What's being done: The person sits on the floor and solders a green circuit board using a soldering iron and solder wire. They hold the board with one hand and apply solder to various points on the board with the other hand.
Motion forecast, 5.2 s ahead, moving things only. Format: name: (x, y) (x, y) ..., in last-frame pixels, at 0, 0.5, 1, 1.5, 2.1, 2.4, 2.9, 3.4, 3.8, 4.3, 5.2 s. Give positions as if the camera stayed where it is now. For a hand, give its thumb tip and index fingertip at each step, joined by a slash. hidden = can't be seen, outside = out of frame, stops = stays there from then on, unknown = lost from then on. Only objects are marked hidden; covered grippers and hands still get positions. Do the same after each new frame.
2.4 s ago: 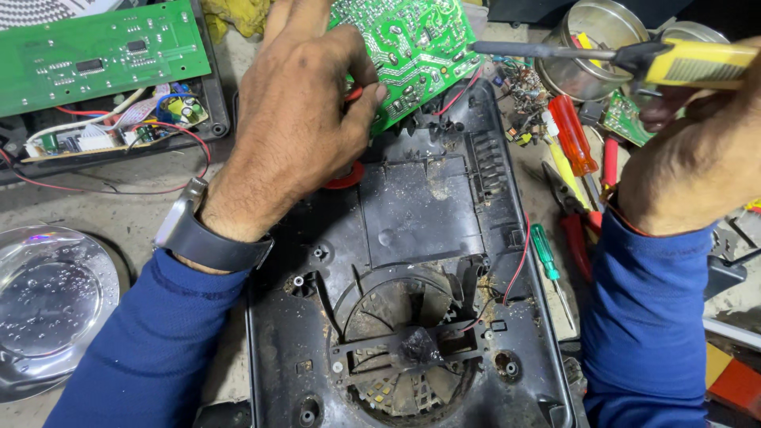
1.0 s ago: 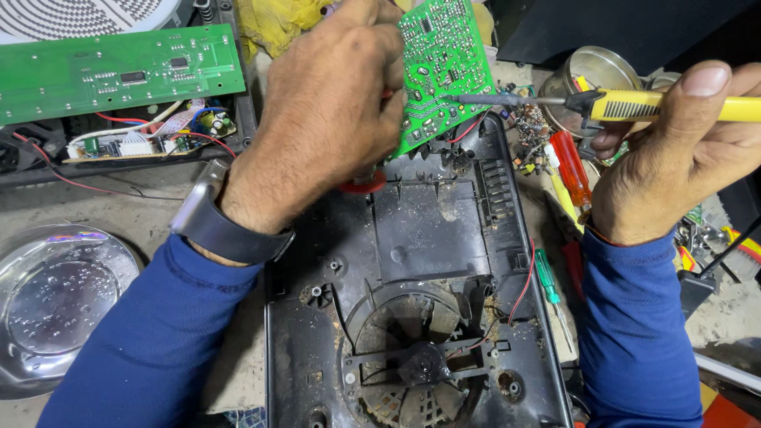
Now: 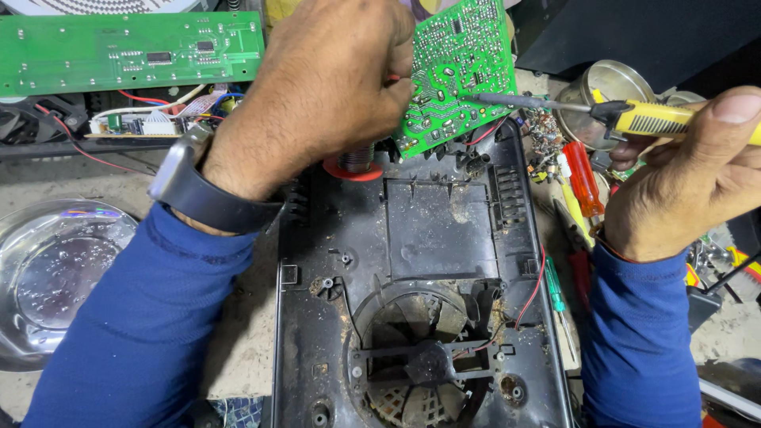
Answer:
yellow soldering iron: (642, 119) (626, 114) (617, 112) (600, 123) (607, 122) (601, 125) (595, 125) (599, 128) (597, 129) (601, 133) (631, 127)
red spool of solder wire: (354, 159) (398, 168) (401, 173) (402, 171) (405, 174) (410, 172) (414, 172) (418, 171) (401, 162) (395, 163) (393, 164)
green circuit board with heat sink: (452, 74) (467, 74) (469, 72) (467, 71) (472, 73) (472, 72) (471, 71) (472, 73) (464, 78) stops
left hand: (392, 73)/(391, 69) (427, 75)/(411, 70) (429, 78)/(417, 71) (421, 79)/(415, 73) (423, 83)/(428, 64) (425, 86)/(425, 66) (428, 79)/(428, 63) (433, 75)/(429, 58) (409, 71)/(411, 62) (406, 71)/(413, 47) (407, 72)/(411, 51)
right hand: (715, 131)/(661, 140) (689, 128)/(700, 123) (671, 126)/(694, 125) (641, 136)/(681, 136) (657, 133)/(686, 133) (645, 138)/(675, 137) (642, 142)/(669, 139) (636, 146)/(667, 140) (639, 150)/(673, 145) (646, 159)/(678, 144) (672, 147)/(680, 144)

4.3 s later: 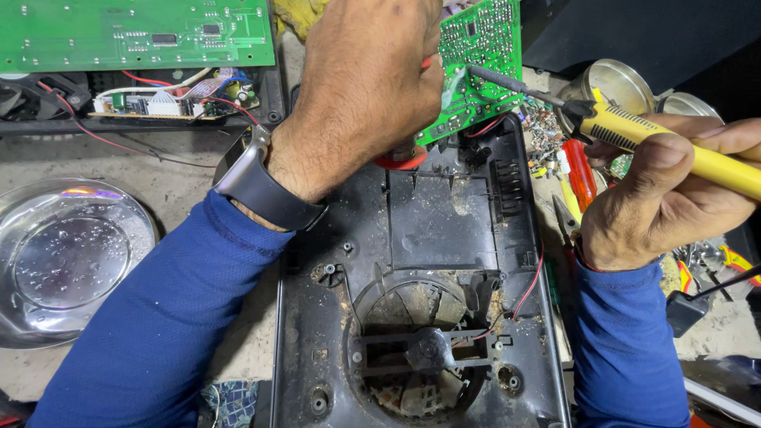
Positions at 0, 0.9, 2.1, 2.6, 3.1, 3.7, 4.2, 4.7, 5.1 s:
yellow soldering iron: (612, 126) (642, 121) (646, 113) (674, 117) (658, 112) (668, 85) (675, 97) (682, 92) (653, 100)
red spool of solder wire: (402, 151) (400, 153) (402, 157) (404, 156) (404, 155) (400, 153) (396, 154) (382, 121) (319, 136)
green circuit board with heat sink: (471, 69) (473, 69) (476, 71) (479, 72) (481, 72) (476, 67) (473, 68) (446, 70) (446, 70)
left hand: (417, 57)/(425, 32) (418, 59)/(423, 37) (425, 74)/(418, 68) (428, 75)/(424, 76) (428, 79)/(420, 81) (418, 76)/(416, 81) (418, 73)/(419, 66) (380, 28)/(364, 49) (312, 59)/(304, 74)
right hand: (658, 152)/(688, 139) (684, 141)/(690, 140) (727, 117)/(704, 125) outside/(727, 128) (738, 102)/(721, 117) (731, 93)/(707, 93) (754, 108)/(692, 129) (743, 110)/(678, 133) (716, 129)/(661, 150)

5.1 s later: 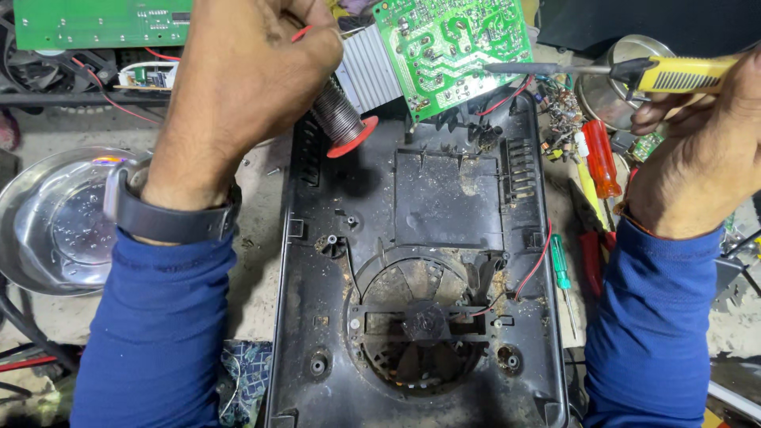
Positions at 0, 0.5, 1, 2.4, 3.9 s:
yellow soldering iron: (674, 75) (626, 87) (589, 82) (567, 77) (574, 81)
red spool of solder wire: (332, 105) (371, 127) (386, 144) (391, 145) (387, 150)
left hand: (326, 27)/(318, 42) (368, 58)/(361, 59) (383, 71)/(376, 54) (391, 77)/(379, 59) (390, 84)/(374, 73)
right hand: (739, 103)/(681, 127) (668, 103)/(653, 110) (642, 84)/(651, 81) (600, 68)/(633, 77) (620, 86)/(642, 84)

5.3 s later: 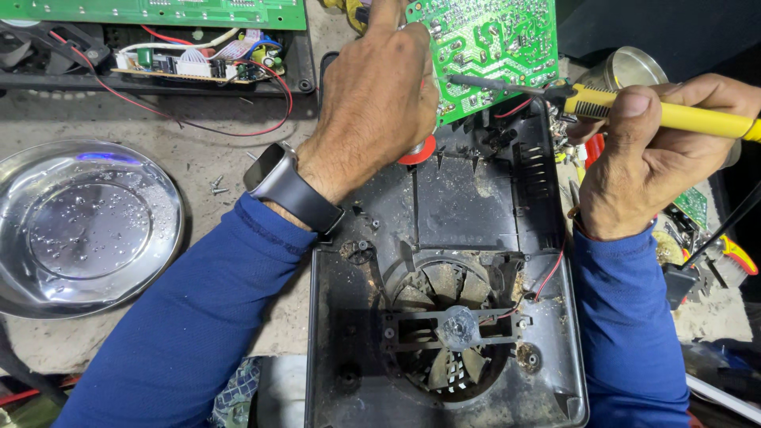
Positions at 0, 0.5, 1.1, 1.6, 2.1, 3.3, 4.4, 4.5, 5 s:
yellow soldering iron: (597, 103) (620, 102) (600, 96) (603, 90) (596, 96) (595, 104) (587, 100) (588, 97) (632, 95)
red spool of solder wire: (417, 149) (413, 150) (416, 152) (421, 150) (423, 151) hidden (354, 100) (352, 101) (352, 120)
left hand: (422, 78)/(411, 63) (415, 79)/(406, 67) (422, 79)/(413, 68) (428, 81)/(420, 70) (432, 83)/(424, 71) outside (420, 33)/(398, 39) (412, 39)/(387, 59) (400, 63)/(371, 69)
right hand: (632, 99)/(666, 106) (672, 101)/(683, 111) (644, 92)/(663, 101) (645, 85)/(662, 96) (635, 98)/(659, 103) (637, 107)/(653, 113) (619, 96)/(642, 106) (625, 97)/(645, 105) (687, 101)/(682, 103)

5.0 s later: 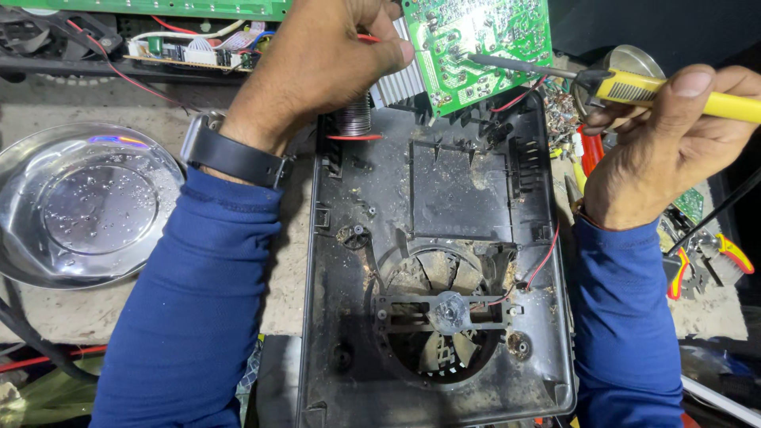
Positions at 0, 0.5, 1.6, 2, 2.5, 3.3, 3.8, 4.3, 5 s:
yellow soldering iron: (630, 89) (586, 86) (585, 81) (583, 81) (583, 86) (584, 89) (585, 87) (601, 99) (594, 89)
red spool of solder wire: (354, 113) (363, 130) (373, 135) (379, 138) (364, 139) (362, 140) (361, 142) (374, 156) (378, 155)
green circuit board with heat sink: (478, 45) (478, 45) (478, 45) (478, 45) (478, 45) (478, 45) (478, 45) (489, 54) (491, 56)
left hand: (401, 57)/(374, 63) (407, 54)/(384, 53) (406, 53)/(387, 56) (407, 54)/(392, 57) (414, 67)/(394, 67) (414, 71)/(394, 72) (417, 78)/(398, 76) (423, 88)/(411, 81) (418, 86)/(410, 79)
right hand: (683, 94)/(680, 97) (630, 89)/(638, 98) (622, 73)/(636, 90) (618, 76)/(632, 90) (623, 77)/(636, 92) (623, 78)/(640, 92) (633, 78)/(646, 93) (657, 100)/(664, 105) (630, 93)/(647, 95)

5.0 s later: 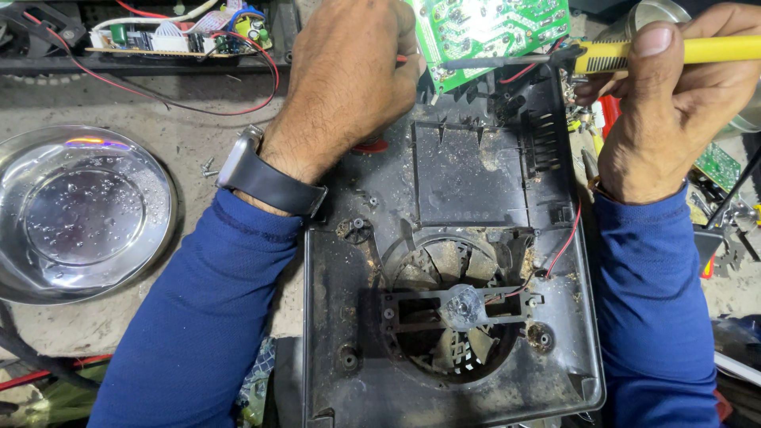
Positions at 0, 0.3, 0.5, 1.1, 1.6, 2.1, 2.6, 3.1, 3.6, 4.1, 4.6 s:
right hand: (649, 59)/(668, 59) (650, 58)/(663, 56) (651, 52)/(662, 57) (646, 65)/(655, 72) (646, 66)/(657, 70) (644, 68)/(658, 73) (640, 67)/(659, 72) (659, 57)/(663, 73) (660, 75)/(680, 74) (664, 73)/(680, 74) (667, 74)/(678, 75)

